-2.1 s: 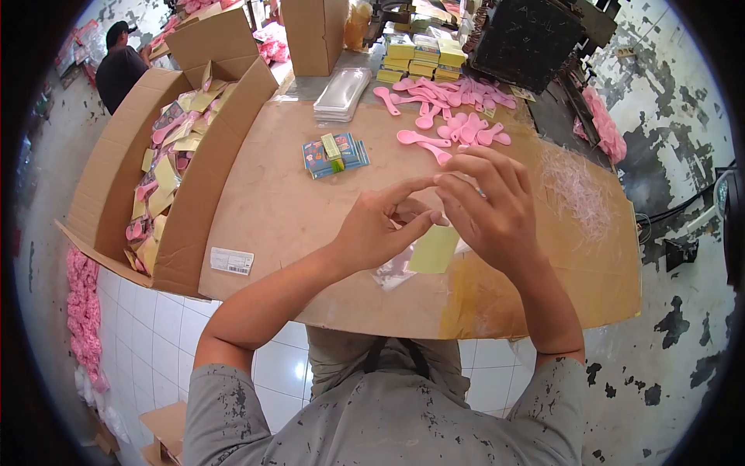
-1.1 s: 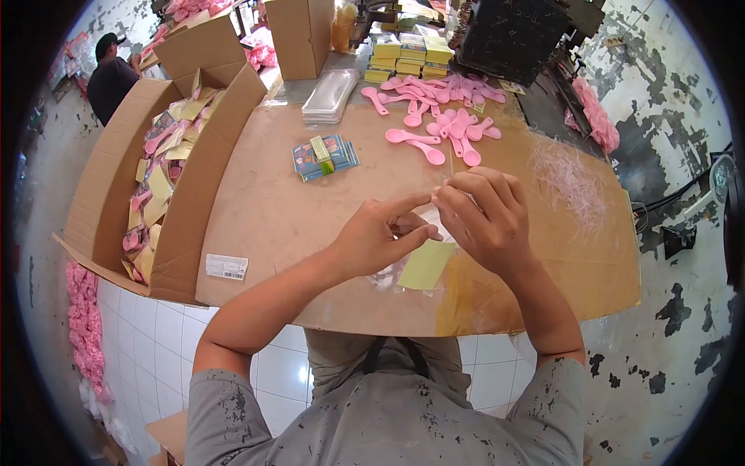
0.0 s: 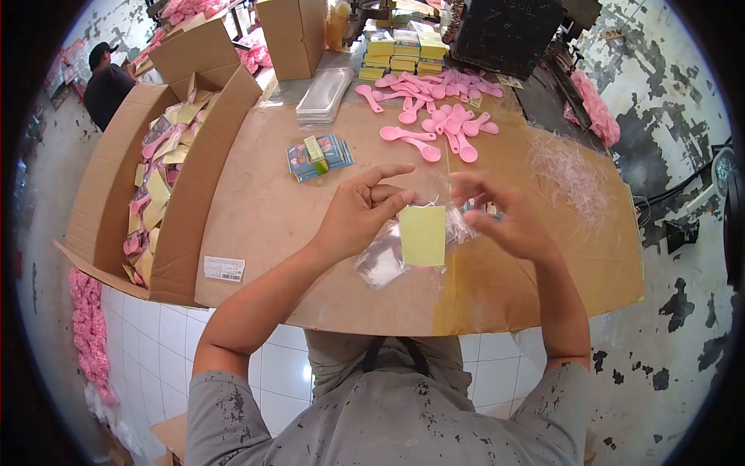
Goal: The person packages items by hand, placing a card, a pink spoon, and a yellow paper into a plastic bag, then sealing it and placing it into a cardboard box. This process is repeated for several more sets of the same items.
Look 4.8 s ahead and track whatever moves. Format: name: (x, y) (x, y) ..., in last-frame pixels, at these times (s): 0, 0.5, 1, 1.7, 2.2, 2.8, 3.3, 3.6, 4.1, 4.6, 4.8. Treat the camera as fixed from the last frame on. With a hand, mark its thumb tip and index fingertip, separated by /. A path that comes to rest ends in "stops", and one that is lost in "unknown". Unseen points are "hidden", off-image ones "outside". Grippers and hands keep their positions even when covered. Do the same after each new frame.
clear packet with yellow-backed card and pink spoon: (423, 234) (426, 221) (429, 226) (425, 225) (426, 202) hidden hidden hidden hidden hidden hidden
blue picture card with yellow back: hidden hidden hidden hidden hidden (485, 202) (486, 194) (443, 237) (464, 196) (438, 204) (412, 229)
left hand: (411, 197)/(414, 170) (409, 195)/(416, 188) (408, 199)/(417, 190) (406, 197)/(415, 189) (410, 205)/(417, 195) (407, 208)/(402, 187) (409, 215)/(410, 201) (405, 204)/(401, 198) (415, 209)/(412, 184) (421, 218)/(421, 185) (416, 216)/(418, 186)
right hand: (464, 212)/(457, 183) (444, 197)/(439, 190) (450, 197)/(441, 190) (445, 200)/(439, 186) (446, 206)/(438, 182) (495, 202)/(495, 186) (502, 191)/(504, 182) (451, 228)/(448, 222) (477, 189)/(476, 175) (457, 197)/(459, 182) (439, 216)/(435, 210)

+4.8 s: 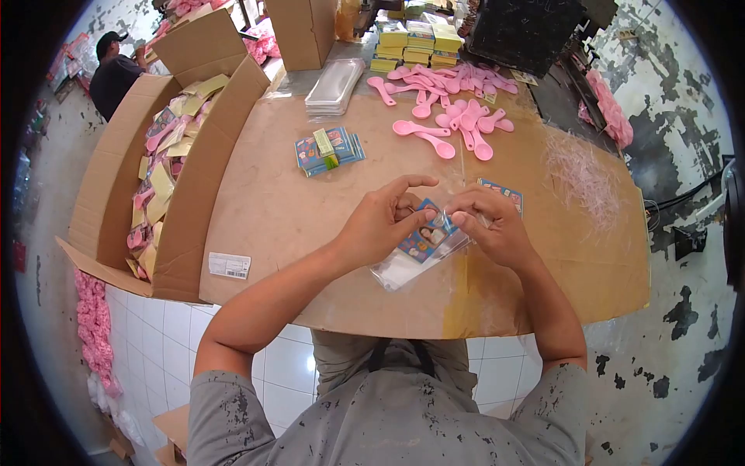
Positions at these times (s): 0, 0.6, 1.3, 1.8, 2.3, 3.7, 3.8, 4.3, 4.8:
blue picture card with yellow back: (426, 231) (410, 234) (411, 234) (413, 242) (411, 241) (442, 235) (440, 242) (420, 250) (425, 235)
clear plastic bag: (419, 239) (408, 235) (408, 238) (411, 245) (410, 243) (435, 238) (435, 244) (416, 252) (422, 236)
pink plastic spoon: (419, 128) (425, 143) (461, 189) (459, 197) (459, 203) (429, 250) (428, 250) (420, 249) (414, 247)
left hand: (430, 217)/(433, 185) (427, 209)/(432, 186) (426, 204)/(431, 191) (429, 214)/(437, 201) (427, 212)/(434, 198) (430, 217)/(445, 188) (431, 216)/(445, 191) (423, 215)/(428, 176) (419, 202)/(427, 171)
right hand: (455, 218)/(450, 211) (433, 153)/(421, 139) (477, 186)/(467, 170) (476, 192)/(463, 175) (477, 196)/(463, 183) (451, 202)/(451, 195) (447, 201)/(447, 189) (440, 194)/(437, 173) (587, 183)/(582, 179)

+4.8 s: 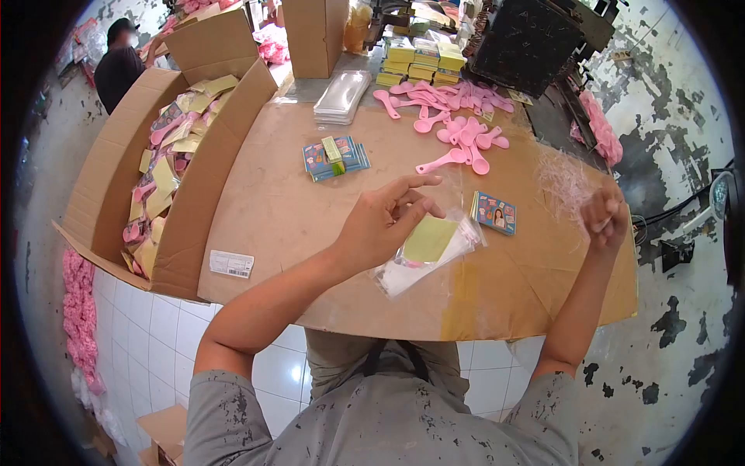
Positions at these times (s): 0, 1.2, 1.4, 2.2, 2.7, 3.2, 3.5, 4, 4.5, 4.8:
blue picture card with yellow back: (430, 239) (434, 231) (433, 230) (438, 228) (442, 236) (440, 236) (442, 234) (441, 209) hidden hidden
clear plastic bag: (428, 239) (434, 231) (433, 230) (438, 229) (442, 237) (440, 239) (442, 237) (440, 215) hidden hidden
pink plastic spoon: (421, 249) (428, 246) (428, 245) (433, 239) (437, 250) (436, 251) (438, 249) (434, 231) hidden hidden
left hand: (426, 208)/(433, 181) (428, 209)/(431, 195) (425, 205)/(431, 193) (431, 203)/(437, 196) (429, 210)/(437, 203) (427, 208)/(435, 204) (426, 210)/(435, 202) (425, 210)/(431, 200) (411, 193)/(407, 175) (425, 234)/(421, 218)
right hand: (577, 195)/(572, 192) (593, 209)/(600, 176) (587, 204)/(589, 179) (456, 209)/(450, 199) (464, 213)/(456, 205) (463, 217)/(456, 212) (461, 221)/(454, 198) (471, 212)/(462, 197) (502, 210)/(504, 195) (505, 213)/(506, 200)

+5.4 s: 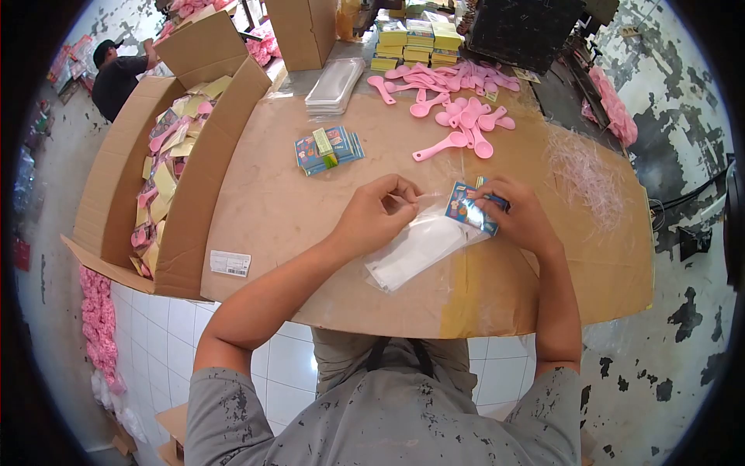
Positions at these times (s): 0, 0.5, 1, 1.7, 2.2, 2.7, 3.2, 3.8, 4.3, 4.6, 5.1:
blue picture card with yellow back: (475, 209) (473, 190) (438, 222) (412, 225) (411, 239) (411, 258) (425, 238) (412, 251) (424, 234) stops
clear plastic bag: (417, 236) (410, 242) (415, 245) (405, 235) (406, 246) (407, 257) (418, 233) (407, 252) (421, 235) (418, 229) (422, 227)
pink plastic spoon: (441, 146) (441, 146) (441, 146) (451, 157) (448, 176) (415, 257) hidden hidden hidden (414, 246) (416, 247)
left hand: (416, 208)/(412, 204) (423, 205)/(420, 179) (433, 229)/(438, 190) (426, 211)/(428, 181) (430, 212)/(436, 200) (431, 226)/(448, 201) (430, 220)/(441, 181) (421, 221)/(422, 173) (421, 202)/(431, 170) (416, 189)/(426, 166) (417, 188)/(424, 170)
right hand: (482, 203)/(481, 194) (489, 192)/(487, 167) (459, 204)/(456, 196) (449, 159)/(442, 135) (453, 174)/(462, 134) (452, 206)/(442, 200) (459, 189)/(458, 174) (435, 187)/(431, 172) (591, 171)/(588, 167) (607, 187)/(609, 169) (449, 212)/(443, 180)

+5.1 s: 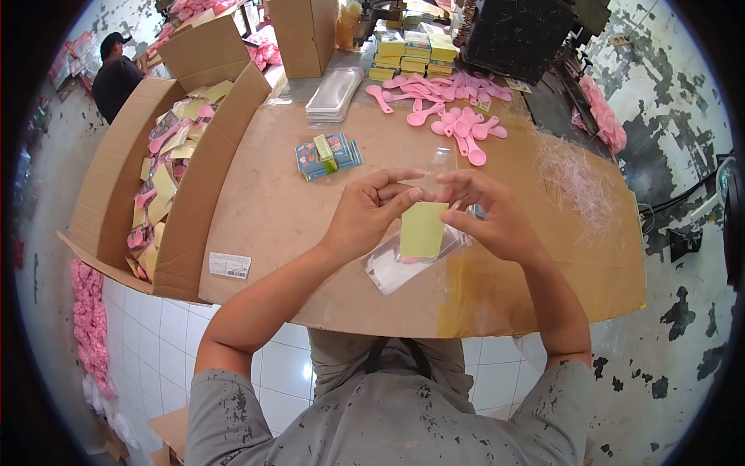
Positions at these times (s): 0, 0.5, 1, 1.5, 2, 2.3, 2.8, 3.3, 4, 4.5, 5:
blue picture card with yellow back: (423, 230) (432, 224) (437, 226) (435, 227) (430, 216) (433, 198) hidden hidden hidden hidden hidden
clear plastic bag: (423, 227) (432, 225) (436, 228) (435, 230) (430, 219) (433, 203) hidden hidden hidden hidden hidden
pink plastic spoon: (416, 247) (425, 237) (430, 241) (428, 243) (425, 234) (426, 218) hidden hidden hidden hidden hidden
blue picture card with yellow back: (480, 206) (480, 206) (480, 206) (480, 206) (480, 206) (487, 205) (495, 205) (498, 201) (471, 216) (457, 219) (422, 223)
clear plastic bag: hidden hidden hidden hidden hidden hidden (420, 245) (421, 245) (411, 233) (414, 248) (414, 239)
left hand: (417, 192)/(423, 175) (414, 193)/(421, 188) (408, 186)/(424, 188) (414, 201)/(424, 192) (407, 190)/(418, 180) (415, 200)/(423, 186) (385, 170)/(381, 149) (416, 220)/(415, 208) (409, 194)/(408, 182) (428, 225)/(430, 190) (426, 214)/(429, 188)
right hand: (447, 214)/(441, 184) (453, 196)/(448, 187) (464, 202)/(454, 194) (458, 203)/(450, 189) (446, 220)/(439, 191) (456, 207)/(448, 177) (499, 201)/(499, 183) (507, 195)/(510, 185) (471, 215)/(466, 201) (460, 219)/(458, 194) (454, 227)/(443, 211)

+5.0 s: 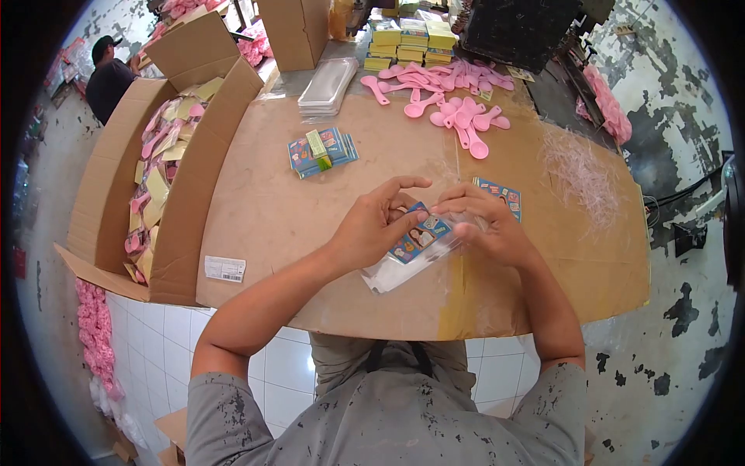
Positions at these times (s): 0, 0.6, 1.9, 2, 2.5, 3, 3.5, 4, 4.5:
blue picture card with yellow back: (417, 234) (412, 236) (412, 241) (410, 247) (411, 262) (438, 227) (419, 250) (409, 256) (406, 240)
clear plastic bag: (411, 242) (409, 239) (406, 247) (406, 250) (410, 258) (430, 237) (417, 250) (406, 258) (405, 242)
pink plastic spoon: hidden hidden (462, 204) (460, 212) (411, 253) (428, 245) (412, 257) (413, 246) (413, 236)
bunch of pink plastic spoons: (468, 119) (454, 129) (423, 159) stops
left hand: (424, 215)/(428, 185) (424, 221)/(429, 215) (424, 214)/(430, 202) (424, 219)/(431, 205) (429, 232)/(441, 220) (425, 241)/(448, 200) (421, 216)/(438, 204) (418, 219)/(421, 179) (414, 205)/(422, 173)
right hand: (454, 229)/(442, 211) (447, 122)/(443, 113) (482, 193)/(477, 193) (478, 196)/(471, 191) (500, 190)/(443, 159) (467, 191)/(471, 186) (443, 186)/(444, 172) (435, 194)/(430, 168) (534, 170)/(532, 168)

